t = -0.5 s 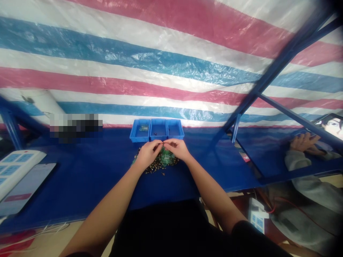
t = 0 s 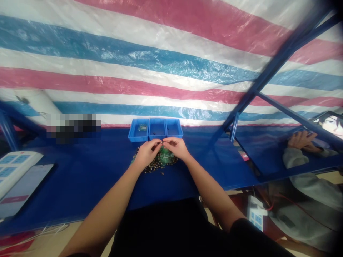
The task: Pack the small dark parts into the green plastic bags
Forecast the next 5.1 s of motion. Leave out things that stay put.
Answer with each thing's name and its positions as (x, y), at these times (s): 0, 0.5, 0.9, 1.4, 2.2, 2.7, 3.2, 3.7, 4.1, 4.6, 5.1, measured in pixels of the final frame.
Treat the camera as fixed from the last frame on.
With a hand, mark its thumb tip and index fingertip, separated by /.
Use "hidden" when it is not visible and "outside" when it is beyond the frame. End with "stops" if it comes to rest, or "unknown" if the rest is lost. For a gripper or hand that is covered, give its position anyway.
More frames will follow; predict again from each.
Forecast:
left hand: (161, 145)/(161, 143) (160, 145)/(161, 141) (160, 145)/(162, 143) (160, 145)/(161, 145) (161, 145)/(161, 142) (160, 145)/(161, 143) (160, 145)/(161, 143) (160, 145)/(160, 143) (160, 145)/(161, 145) (151, 140)/(153, 140) (153, 141)/(154, 142)

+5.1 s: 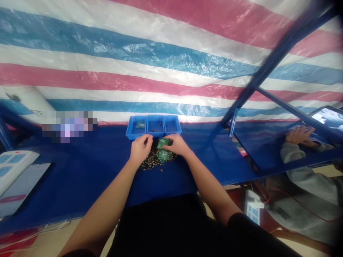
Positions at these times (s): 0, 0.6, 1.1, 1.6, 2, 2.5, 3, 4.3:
green plastic bag: (163, 145) (162, 146) (160, 139) stops
left hand: (151, 139)/(152, 140) (158, 143)/(158, 142) (155, 139)/(155, 140) (155, 140)/(154, 141) (153, 139)/(154, 137) (154, 139)/(151, 132) (155, 140)/(155, 138) (155, 139)/(155, 137)
right hand: (163, 148)/(163, 139) (163, 143)/(161, 135) (165, 137)/(166, 137) (165, 138)/(165, 138) (168, 133)/(165, 136) (165, 138)/(168, 137) (166, 136)/(167, 134) (168, 134)/(165, 135)

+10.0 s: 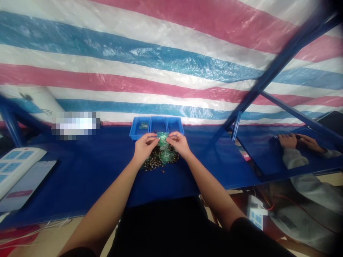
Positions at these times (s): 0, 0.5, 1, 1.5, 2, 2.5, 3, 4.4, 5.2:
green plastic bag: (162, 137) (162, 137) (162, 137) (161, 136) (133, 124) (139, 133) stops
left hand: (159, 141)/(156, 137) (158, 141)/(156, 140) (159, 141)/(158, 139) (159, 141)/(159, 139) (134, 130)/(132, 126) (139, 134)/(140, 132) (144, 136)/(146, 133) (161, 145)/(162, 143) (161, 144)/(161, 142)
right hand: (167, 140)/(170, 137) (167, 139)/(169, 138) (169, 139)/(168, 138) (168, 139)/(167, 137) (169, 137)/(168, 137) (169, 138)/(167, 137) (162, 151)/(160, 147) (163, 144)/(162, 142) (164, 144)/(163, 141)

